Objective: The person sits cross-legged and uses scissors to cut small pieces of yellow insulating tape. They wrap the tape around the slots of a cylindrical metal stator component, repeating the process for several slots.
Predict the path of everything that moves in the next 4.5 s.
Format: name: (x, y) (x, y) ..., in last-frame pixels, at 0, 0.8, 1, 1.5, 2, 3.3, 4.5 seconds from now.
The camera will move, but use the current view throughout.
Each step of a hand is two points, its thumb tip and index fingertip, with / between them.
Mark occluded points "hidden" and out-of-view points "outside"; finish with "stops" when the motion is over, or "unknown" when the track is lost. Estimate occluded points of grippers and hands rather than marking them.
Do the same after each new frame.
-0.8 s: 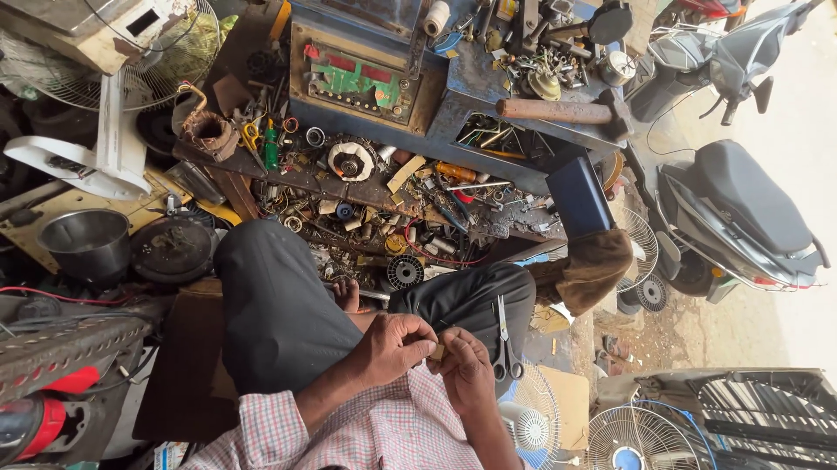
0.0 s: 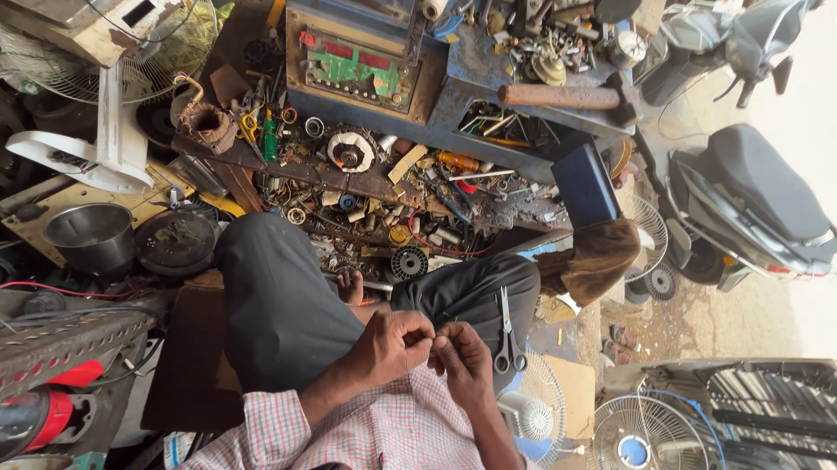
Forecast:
small piece of yellow insulating tape: (433, 341) (436, 334) (437, 334) (437, 335) (437, 336) (581, 444) hidden
left hand: (430, 341)/(428, 340) (434, 334)/(432, 332) (436, 335)/(433, 330) (439, 334)/(434, 334) (432, 331)/(433, 336) outside (421, 340)/(421, 338)
right hand: (438, 339)/(436, 337) (443, 337)/(439, 330) (444, 336)/(441, 330) (448, 339)/(446, 334) (443, 343)/(440, 337) outside (438, 342)/(438, 338)

